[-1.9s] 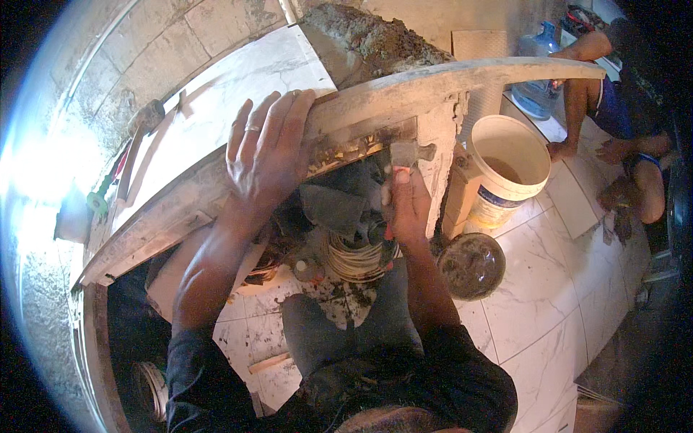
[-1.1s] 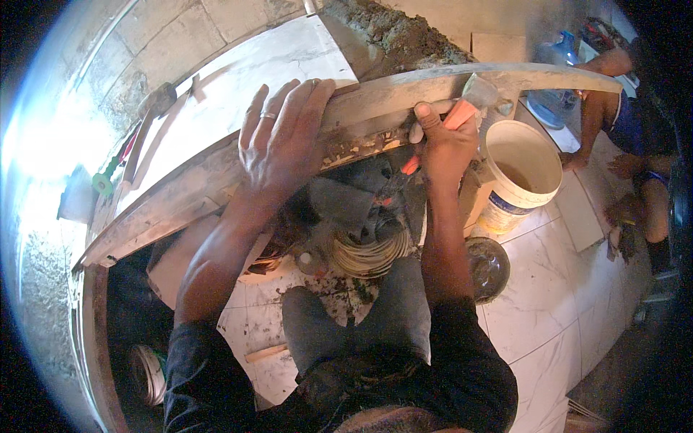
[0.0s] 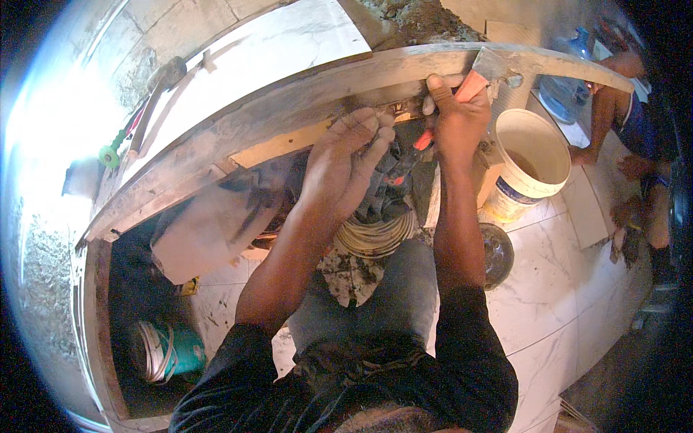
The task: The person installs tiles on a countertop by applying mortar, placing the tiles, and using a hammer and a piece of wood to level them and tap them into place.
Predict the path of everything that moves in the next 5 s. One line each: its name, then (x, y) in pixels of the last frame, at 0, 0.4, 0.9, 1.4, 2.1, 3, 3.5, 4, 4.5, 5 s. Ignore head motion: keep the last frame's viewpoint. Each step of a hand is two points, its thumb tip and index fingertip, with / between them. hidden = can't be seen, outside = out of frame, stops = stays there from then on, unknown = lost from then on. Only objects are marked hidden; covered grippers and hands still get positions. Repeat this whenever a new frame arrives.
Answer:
claw hammer with orange and black handle: (457, 102) (458, 105) (466, 111) (472, 217) (457, 181) (459, 163) (432, 186) (432, 185) (443, 197) (466, 201)
left hand: (362, 120)/(372, 113) (366, 99)/(373, 96) (387, 115)/(390, 98) (398, 114)/(413, 105) (392, 109)/(396, 90) (370, 89)/(379, 85) (370, 85)/(382, 83) (371, 84)/(384, 83) (374, 86)/(388, 87) (374, 90)/(390, 90)
right hand: (432, 77)/(441, 85) (434, 79)/(447, 85) (450, 92)/(457, 100) (477, 199)/(471, 191) (458, 183)/(449, 175) (443, 173)/(440, 167) (415, 191)/(418, 173) (411, 180)/(420, 170) (420, 170)/(426, 155) (418, 170)/(424, 161)

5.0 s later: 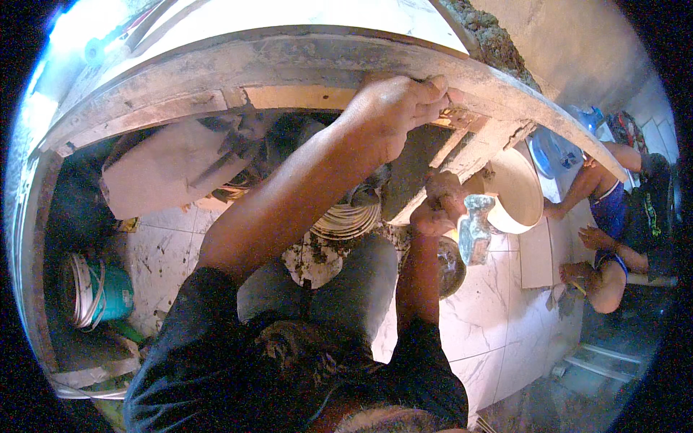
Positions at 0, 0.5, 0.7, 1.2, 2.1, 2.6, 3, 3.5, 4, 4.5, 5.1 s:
claw hammer with orange and black handle: (462, 216) (465, 218) (463, 182) (459, 169) (447, 209) (456, 209) (464, 198) (466, 198) (467, 192) (468, 194) (447, 151)
left hand: (438, 85)/(445, 90) (447, 101)/(446, 96) (433, 115)/(441, 101) (443, 92)/(443, 103) (444, 99)/(436, 107) (440, 111)/(438, 106) (447, 108)/(440, 109) (446, 105)/(444, 103) (453, 101)/(438, 106) (453, 103)/(439, 106) (450, 106)/(441, 112)
right hand: (430, 173)/(433, 165) (432, 174)/(426, 167) (437, 167)/(431, 166) (435, 168)/(428, 174) (422, 172)/(423, 170) (451, 176)/(429, 180) (426, 161)/(422, 162) (426, 164)/(420, 165) (419, 153)/(420, 155) (442, 168)/(433, 164) (436, 170)/(432, 170)

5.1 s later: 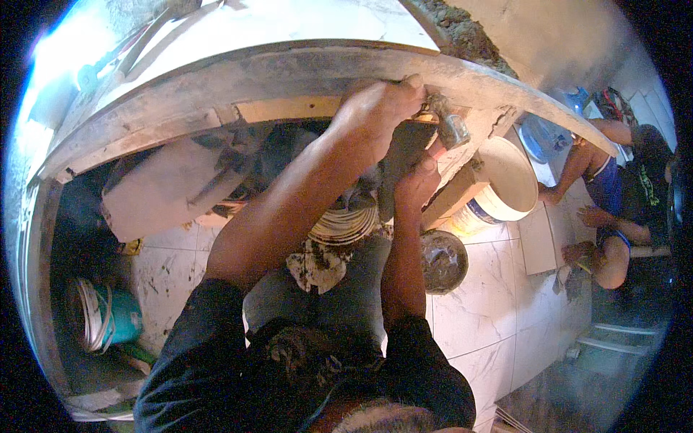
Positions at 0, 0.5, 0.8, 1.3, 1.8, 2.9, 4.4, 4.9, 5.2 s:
claw hammer with orange and black handle: (435, 152) (430, 220) (393, 252) (395, 251) (403, 252) (295, 283) (79, 111) stops
rubber mallet with wooden handle: hidden hidden hidden hidden hidden (170, 44) (212, 42) outside (216, 7)
left hand: (429, 108)/(423, 115) (419, 122)/(432, 109) (379, 118)/(380, 99) (164, 110)/(140, 65) (114, 132)/(96, 106) (115, 147)/(124, 132) (123, 147)/(131, 122) (175, 82)/(175, 70) (166, 91)/(173, 77)
right hand: (426, 171)/(423, 172) (435, 221)/(410, 224) (405, 239)/(382, 243) (389, 242)/(381, 243) (396, 248)/(392, 249) (287, 317)/(310, 314) (189, 55)/(206, 54) (206, 2)/outside (212, 13)/outside

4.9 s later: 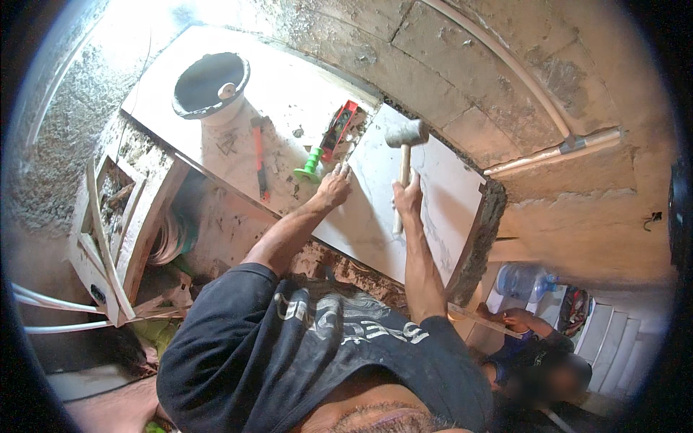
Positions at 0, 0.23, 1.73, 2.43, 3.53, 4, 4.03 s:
rubber mallet with wooden handle: (405, 162) (397, 146) (387, 217) (362, 208) (328, 232) (276, 288) (274, 292)
left hand: (347, 190)/(347, 170) (338, 190)/(344, 175) (338, 204)/(345, 194) (302, 236)/(312, 227) (306, 235)/(315, 218) (302, 228)/(320, 220) (301, 228)/(319, 220)
right hand: (397, 182)/(409, 170) (393, 168)/(404, 150) (381, 235)/(392, 222) (356, 230)/(367, 213) (322, 231)/(325, 216) (277, 290)/(278, 282) (275, 292)/(275, 284)

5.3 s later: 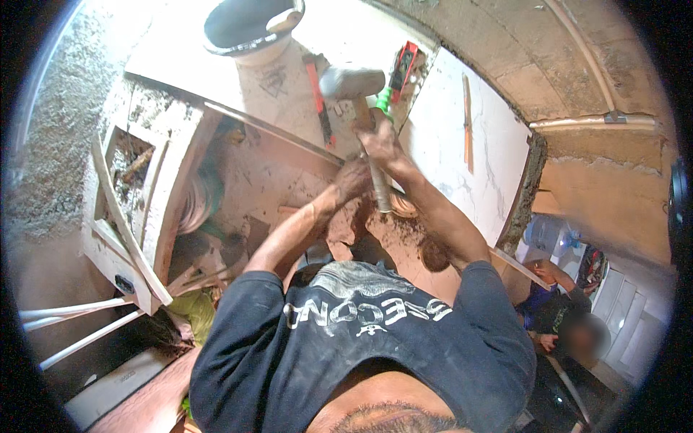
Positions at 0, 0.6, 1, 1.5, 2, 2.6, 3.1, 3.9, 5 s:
rubber mallet with wooden handle: (364, 119) (475, 193) (497, 280) (493, 276) (499, 279) (498, 258) (456, 142) (338, 51) (337, 56)
left hand: (375, 179)/(381, 161) (365, 177)/(376, 166) (354, 178)/(367, 163) (352, 175)/(365, 160) (352, 177)/(367, 158) (355, 177)/(362, 166) (369, 175)/(370, 179) (363, 173)/(367, 187) (345, 181)/(345, 177)
right hand: (358, 132)/(363, 127) (467, 190)/(463, 191) (491, 278)/(489, 279) (491, 275)/(493, 273) (495, 278)/(494, 276) (491, 263)/(491, 256) (445, 153)/(449, 135) (335, 63)/(338, 61) (492, 224)/(496, 220)

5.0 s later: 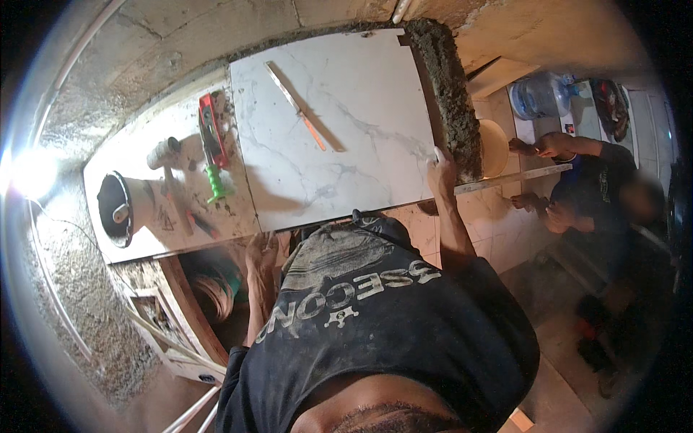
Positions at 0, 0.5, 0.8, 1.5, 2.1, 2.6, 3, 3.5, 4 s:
left hand: (260, 237)/(264, 230) (267, 225)/(273, 223) (271, 225)/(276, 225) (268, 230)/(274, 231) stops
right hand: (430, 160)/(436, 150) (420, 184)/(427, 176) (429, 183)/(434, 180) (436, 191)/(442, 179) (438, 197)/(445, 186) (442, 193)/(445, 188) stops

